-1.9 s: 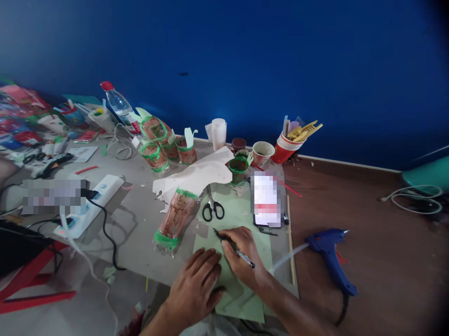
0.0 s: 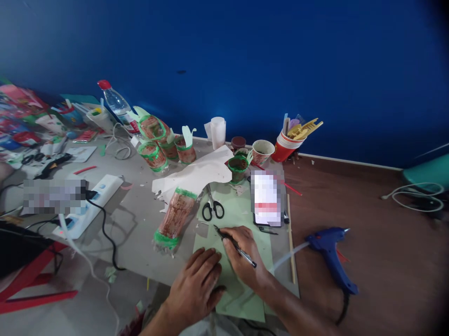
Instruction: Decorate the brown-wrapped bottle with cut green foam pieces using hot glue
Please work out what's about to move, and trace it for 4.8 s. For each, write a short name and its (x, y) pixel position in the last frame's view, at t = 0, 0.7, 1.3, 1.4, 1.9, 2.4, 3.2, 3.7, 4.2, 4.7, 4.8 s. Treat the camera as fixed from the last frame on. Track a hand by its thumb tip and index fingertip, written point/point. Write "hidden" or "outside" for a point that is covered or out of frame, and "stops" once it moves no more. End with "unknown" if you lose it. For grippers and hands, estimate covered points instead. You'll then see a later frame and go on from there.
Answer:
right hand: (226, 239)/(219, 233) (225, 238)/(217, 233) (226, 241)/(217, 237) (226, 241)/(217, 237) (225, 244)/(216, 242) (226, 243)/(218, 239) (228, 238)/(221, 233) (228, 238)/(221, 233) (228, 243)/(220, 240) (229, 239)/(223, 233) (229, 239)/(222, 233)

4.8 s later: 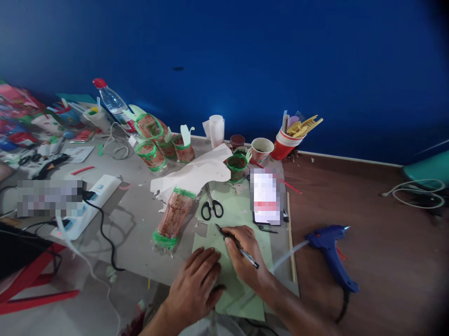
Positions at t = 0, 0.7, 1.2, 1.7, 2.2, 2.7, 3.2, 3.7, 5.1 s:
right hand: (228, 238)/(221, 232) (228, 238)/(221, 234) (228, 242)/(219, 239) (226, 246)/(217, 243) (227, 244)/(218, 241) (226, 246)/(217, 244) (227, 245)/(217, 243) (227, 246)/(217, 243) (231, 237)/(224, 233)

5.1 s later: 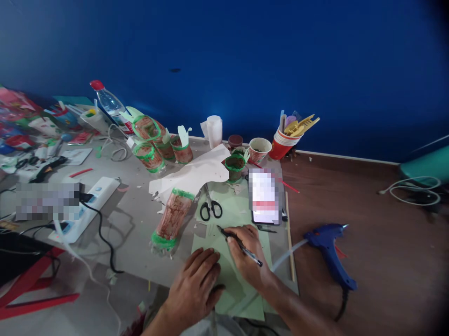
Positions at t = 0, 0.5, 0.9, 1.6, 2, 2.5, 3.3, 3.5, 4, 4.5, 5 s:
right hand: (230, 238)/(223, 233) (230, 237)/(223, 233) (230, 237)/(222, 233) (227, 245)/(219, 244) (229, 244)/(220, 242) (230, 238)/(223, 234) (230, 241)/(222, 239) (229, 244)/(221, 242) (227, 246)/(219, 245) (233, 240)/(225, 235) (236, 235)/(233, 220)

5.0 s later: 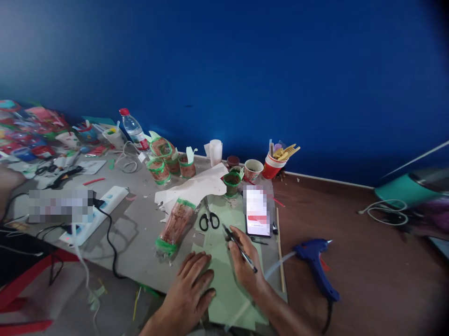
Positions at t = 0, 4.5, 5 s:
light green foam sheet: (224, 274) (201, 219) (206, 220)
left hand: (211, 287)/(215, 277) (199, 206)/(196, 216) (202, 207)/(196, 215)
right hand: (232, 241)/(229, 229) (210, 223)/(208, 217) (206, 223)/(202, 219)

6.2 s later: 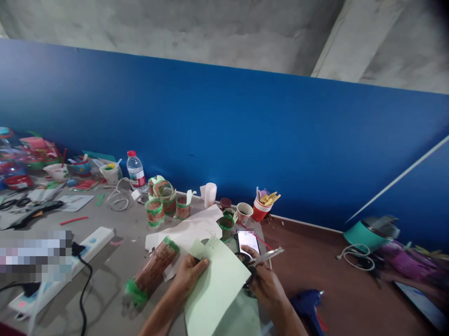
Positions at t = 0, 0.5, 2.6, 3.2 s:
light green foam sheet: (215, 285) (222, 288) (218, 272) (200, 252)
black-handled scissors: (260, 261) (253, 250) (260, 259) (257, 259)
left hand: (211, 260)/(211, 262) (215, 264)/(217, 261) (227, 297)/(227, 276) (207, 258)/(206, 243)
right hand: (247, 263)/(242, 250) (259, 258)/(247, 250) (250, 259)/(255, 255) (249, 267)/(249, 257)

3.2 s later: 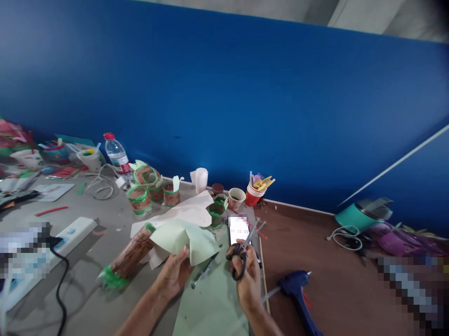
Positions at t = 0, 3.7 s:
black-handled scissors: (245, 246) (208, 270)
left hand: (192, 247)/(194, 231) (196, 250)/(196, 270)
right hand: (235, 255)/(237, 244) (202, 280)/(199, 273)

